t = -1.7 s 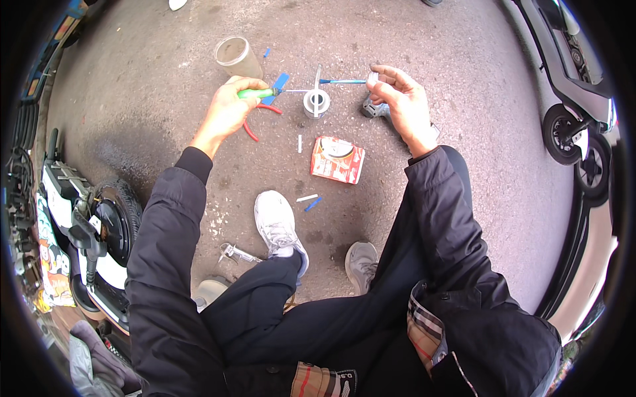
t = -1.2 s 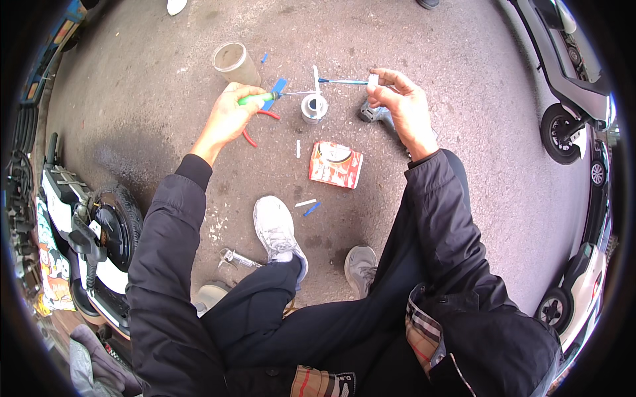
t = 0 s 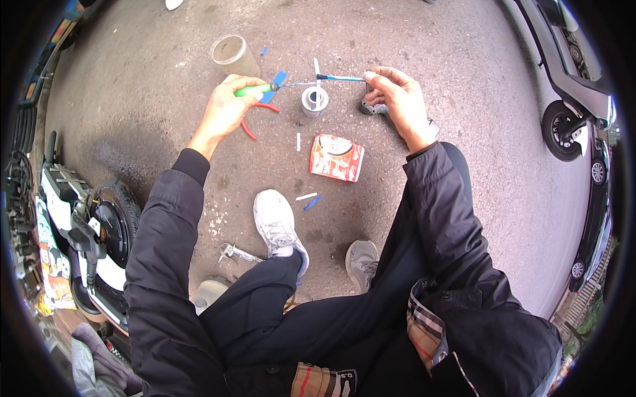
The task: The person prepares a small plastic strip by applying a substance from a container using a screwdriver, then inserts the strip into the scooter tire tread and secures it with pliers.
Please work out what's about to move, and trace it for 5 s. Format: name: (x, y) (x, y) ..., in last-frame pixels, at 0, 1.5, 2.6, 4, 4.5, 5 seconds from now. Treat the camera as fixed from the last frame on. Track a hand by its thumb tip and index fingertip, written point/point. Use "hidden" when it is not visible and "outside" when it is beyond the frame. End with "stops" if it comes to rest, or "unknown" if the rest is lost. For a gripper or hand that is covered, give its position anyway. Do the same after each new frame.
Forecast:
tire repair strip: (318, 82) (319, 86) (319, 90) (316, 70) (311, 70) (310, 69)

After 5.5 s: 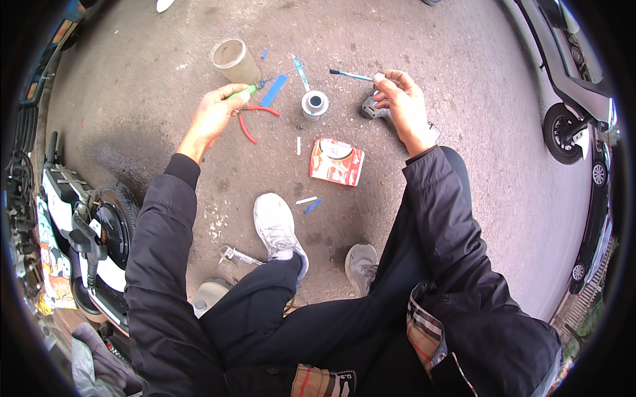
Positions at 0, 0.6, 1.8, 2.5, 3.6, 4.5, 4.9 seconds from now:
green-handled insertion tool: (248, 90) (236, 108) (191, 176) (185, 180) (186, 240) (176, 198) (170, 201)
tire repair strip: (299, 69) (284, 79) (213, 133) (206, 136) (153, 220) (149, 208) (144, 210)
can cap with brush: (378, 80) (350, 95) (314, 89) (310, 66) stops
small metal glue can: (315, 105) (315, 105) (309, 96) (312, 74) stops
red and white box: (336, 162) (336, 162) (336, 162) (329, 169) (315, 142) stops
left hand: (246, 97)/(250, 91) (232, 116)/(235, 108) (190, 184)/(193, 177) (184, 188)/(187, 182) (189, 239)/(189, 240) (140, 251)/(161, 245) (131, 250)/(150, 241)
right hand: (375, 79)/(376, 74) (348, 103)/(352, 84) (320, 101)/(314, 76) (321, 172)/(317, 129) (208, 251)/(191, 223) (180, 200)/(177, 195) (172, 203)/(170, 199)

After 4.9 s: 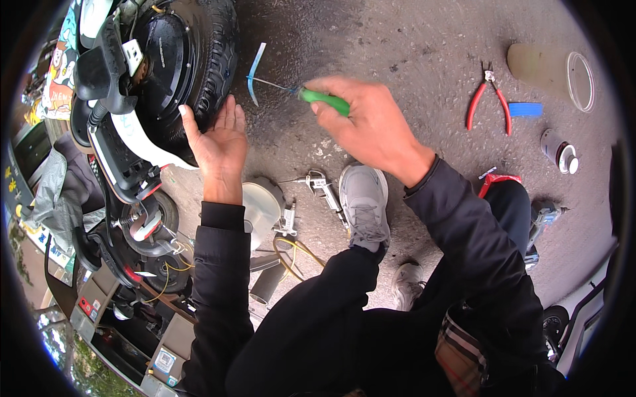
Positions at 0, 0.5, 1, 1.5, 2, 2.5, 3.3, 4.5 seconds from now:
green-handled insertion tool: (314, 97) (288, 89) (285, 96) (276, 104) (267, 107) (271, 98) (269, 108) (237, 78)
tire repair strip: (250, 76) (232, 71) (229, 72) (229, 74) (229, 70) (231, 65) (229, 73) (235, 66)
left hand: (180, 109)/(217, 98) (180, 111)/(216, 102) (180, 112)/(216, 105) (180, 111)/(216, 100) (181, 112)/(216, 99) (180, 110)/(222, 96) (189, 105)/(221, 89) (195, 105)/(225, 86)
right hand: (320, 108)/(314, 90) (294, 99)/(292, 83) (290, 105)/(288, 92) (282, 111)/(279, 111) (273, 104)/(263, 111) (275, 100)/(272, 101) (275, 112)/(272, 116) (239, 80)/(243, 88)

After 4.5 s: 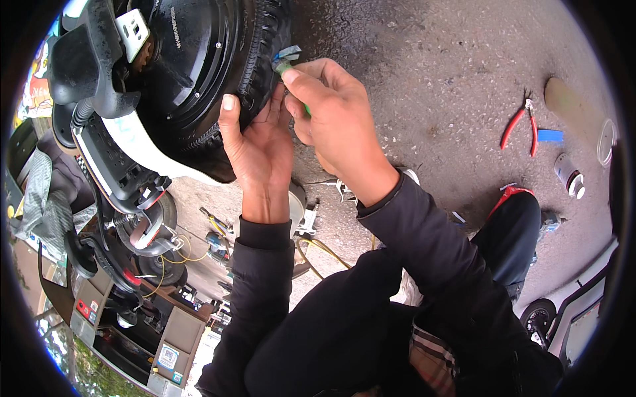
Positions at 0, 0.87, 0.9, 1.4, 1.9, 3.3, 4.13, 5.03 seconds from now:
green-handled insertion tool: (286, 70) (282, 76) (282, 75) (287, 80) (314, 140) (313, 132) (311, 137) (309, 142)
tire repair strip: (285, 55) (283, 63) (283, 62) (290, 67) (285, 86) stops
left hand: (221, 101)/(255, 76) (222, 99)/(263, 81) (223, 98)/(263, 80) (239, 85)/(280, 72) (233, 89)/(273, 75) (234, 79)/(286, 99) (226, 82)/(284, 101) (221, 85)/(287, 113)
right hand: (292, 74)/(292, 85) (289, 85)/(287, 105) (289, 85)/(287, 103) (299, 93)/(297, 117) (322, 142)/(316, 172) (313, 144)/(309, 165) (312, 147)/(307, 169) (311, 152)/(303, 173)

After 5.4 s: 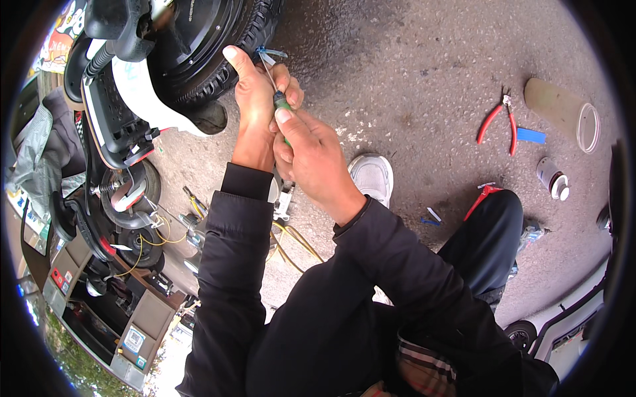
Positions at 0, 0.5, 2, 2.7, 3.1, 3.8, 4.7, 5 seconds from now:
green-handled insertion tool: (282, 103) (282, 105) (291, 115) (286, 117) (265, 113) (274, 115) stops
red-handled pliers: (501, 119) (501, 119) (501, 119) (501, 119) (501, 119) (497, 111) (296, 103) (295, 98)
left hand: (222, 47)/(272, 74) (217, 52)/(271, 87) (219, 48)/(274, 73) (264, 100)/(291, 108) (266, 119)/(276, 124) (280, 119)/(285, 115) (271, 126)/(271, 105) (272, 127)/(272, 107)
right hand: (283, 111)/(273, 133) (285, 112)/(274, 134) (291, 124)/(281, 146) (293, 158)/(299, 129) (389, 161)/(401, 138) (489, 127)/(505, 113) (301, 117)/(287, 108) (296, 102)/(284, 104)

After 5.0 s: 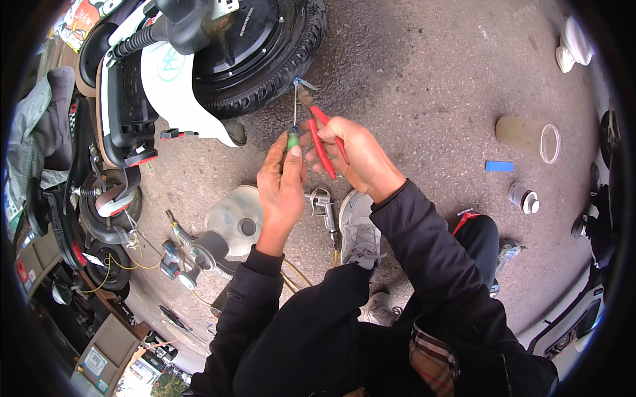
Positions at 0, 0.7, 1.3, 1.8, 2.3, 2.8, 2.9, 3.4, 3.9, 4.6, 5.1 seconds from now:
green-handled insertion tool: (293, 141) (288, 145) (288, 146) (288, 150) (285, 172) (304, 176) (321, 179) (371, 182) (464, 175) (489, 191) (489, 196)
red-handled pliers: (319, 125) (313, 125) (312, 124) (306, 119) (307, 130) (363, 144) (400, 155) (460, 165) stops
left hand: (294, 148)/(290, 132) (290, 154)/(284, 137) (289, 155)/(282, 138) (285, 156)/(286, 143) (281, 176)/(285, 164) (300, 184)/(299, 166) (316, 188)/(315, 167) (370, 206)/(355, 169) (367, 212)/(359, 183) (336, 179)/(330, 162) (280, 104)/(297, 102)
right hand: (322, 128)/(304, 130) (314, 127)/(301, 130) (309, 125)/(299, 132) (301, 127)/(302, 141) (307, 141)/(297, 136) (362, 161)/(358, 147) (396, 173)/(400, 151) (424, 190)/(432, 175) (453, 184)/(457, 181) (484, 189)/(499, 173) (448, 190)/(457, 169)

